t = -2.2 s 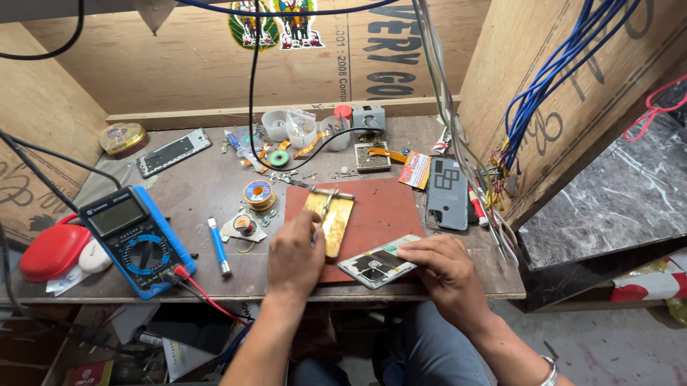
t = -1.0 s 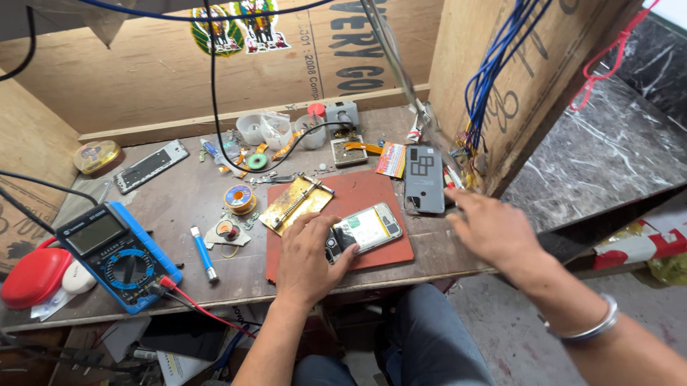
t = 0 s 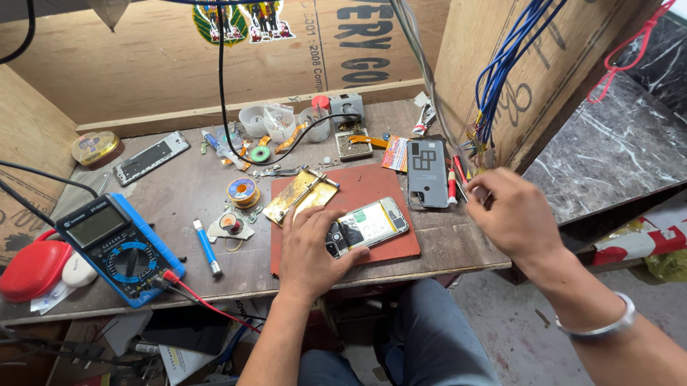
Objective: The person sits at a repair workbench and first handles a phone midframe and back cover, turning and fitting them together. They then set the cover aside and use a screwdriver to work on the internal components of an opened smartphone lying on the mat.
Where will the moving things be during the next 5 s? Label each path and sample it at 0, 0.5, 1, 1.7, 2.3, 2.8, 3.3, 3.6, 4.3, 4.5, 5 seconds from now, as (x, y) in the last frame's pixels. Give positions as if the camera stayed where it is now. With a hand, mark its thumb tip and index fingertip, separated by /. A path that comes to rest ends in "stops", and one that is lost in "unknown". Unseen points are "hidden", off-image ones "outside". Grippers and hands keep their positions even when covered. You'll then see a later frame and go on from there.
silver precision screwdriver: (468, 193) (440, 213) (420, 212) (410, 196) (398, 209) (403, 208) (405, 211) (405, 208) stops
left hand: (364, 250)/(344, 213) (357, 252)/(334, 222) (358, 252)/(343, 222) stops
right hand: (468, 196)/(470, 185) (447, 203)/(437, 197) (412, 229)/(426, 172) (404, 209)/(423, 171) (395, 218)/(396, 195) (403, 221)/(408, 197) (396, 214)/(405, 194) (398, 210)/(405, 189) (402, 207)/(416, 184) (406, 208)/(413, 183) (398, 222)/(414, 181)

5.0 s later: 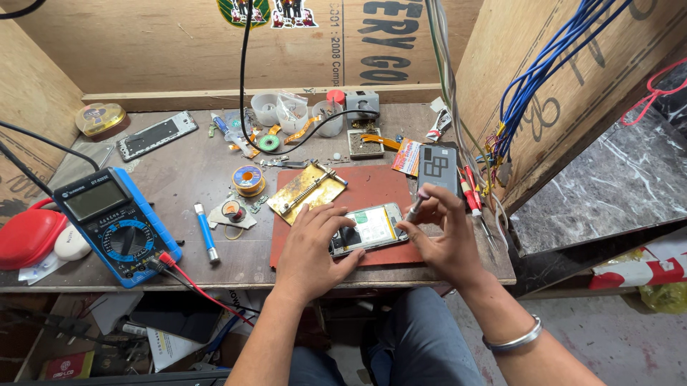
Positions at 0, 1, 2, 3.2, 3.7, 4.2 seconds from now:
silver precision screwdriver: (414, 210) (456, 164) (423, 208) (417, 218) (414, 213) (410, 212)
left hand: (358, 251)/(348, 226) (358, 252)/(348, 224) (394, 245)/(393, 236) (357, 191)/(355, 190) (340, 220)/(338, 208) (344, 223)/(341, 219)
right hand: (402, 227)/(423, 188) (447, 179)/(474, 137) (416, 227)/(442, 176) (420, 223)/(429, 197) (405, 211)/(414, 187) (417, 209)/(414, 189)

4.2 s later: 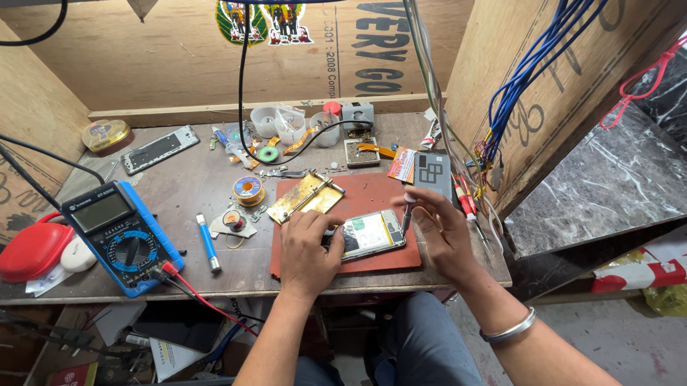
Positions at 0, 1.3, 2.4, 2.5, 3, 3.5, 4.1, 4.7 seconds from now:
silver precision screwdriver: (407, 218) (413, 182) (408, 213) (405, 213) (403, 208) (403, 207) (408, 203) (412, 196)
right hand: (413, 215)/(410, 195) (402, 195)/(417, 147) (397, 214)/(407, 192) (399, 207)/(403, 190) (397, 220)/(393, 185) (401, 209)/(394, 180) (407, 205)/(404, 174) (403, 203)/(413, 167)

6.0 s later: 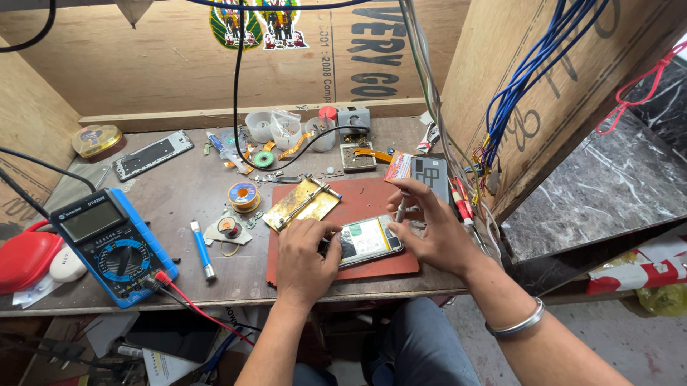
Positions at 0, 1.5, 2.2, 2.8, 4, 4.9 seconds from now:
silver precision screwdriver: (400, 211) (406, 199) (402, 185) (402, 194) (395, 203) (396, 203)
right hand: (393, 226)/(396, 182) (395, 222)/(405, 171) (395, 197)/(414, 146) (397, 211)/(405, 164) (382, 198)/(386, 178) (399, 190)/(395, 174)

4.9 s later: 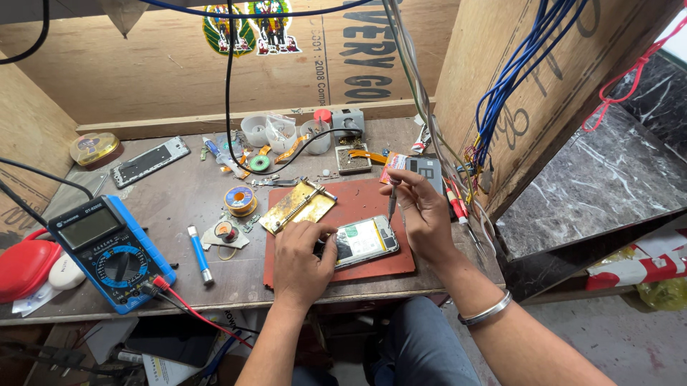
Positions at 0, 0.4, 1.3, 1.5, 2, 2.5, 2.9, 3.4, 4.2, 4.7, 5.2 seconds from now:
silver precision screwdriver: (392, 204) (393, 202) (394, 207) (395, 205) (399, 197) (400, 192) (396, 195) (393, 196) (392, 199) stops
right hand: (394, 191)/(390, 174) (400, 190)/(394, 174) (394, 199)/(394, 182) (389, 203)/(397, 179) (396, 208)/(402, 173) (397, 205)/(406, 164) (394, 208)/(401, 167) (393, 208)/(397, 166) (378, 205)/(385, 175) (389, 195)/(383, 178) (386, 201)/(386, 179)

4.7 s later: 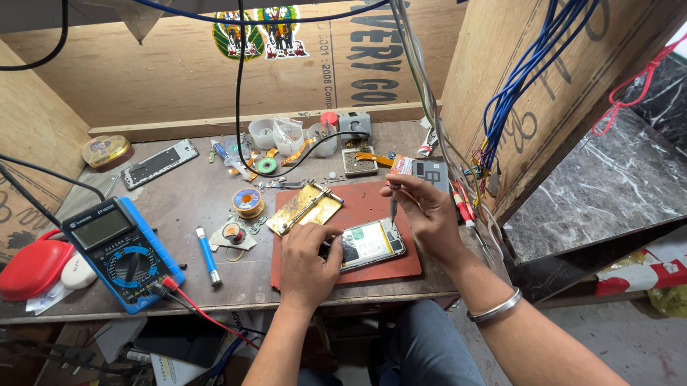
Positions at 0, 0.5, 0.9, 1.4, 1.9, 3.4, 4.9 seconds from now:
silver precision screwdriver: (394, 206) (395, 204) (397, 203) (398, 204) (402, 195) (410, 177) (393, 200)
right hand: (395, 198)/(389, 181) (392, 203)/(392, 181) (389, 202)/(393, 178) (402, 194)/(397, 174) (389, 218)/(407, 163) (397, 184)/(395, 162) (387, 189)/(388, 173)

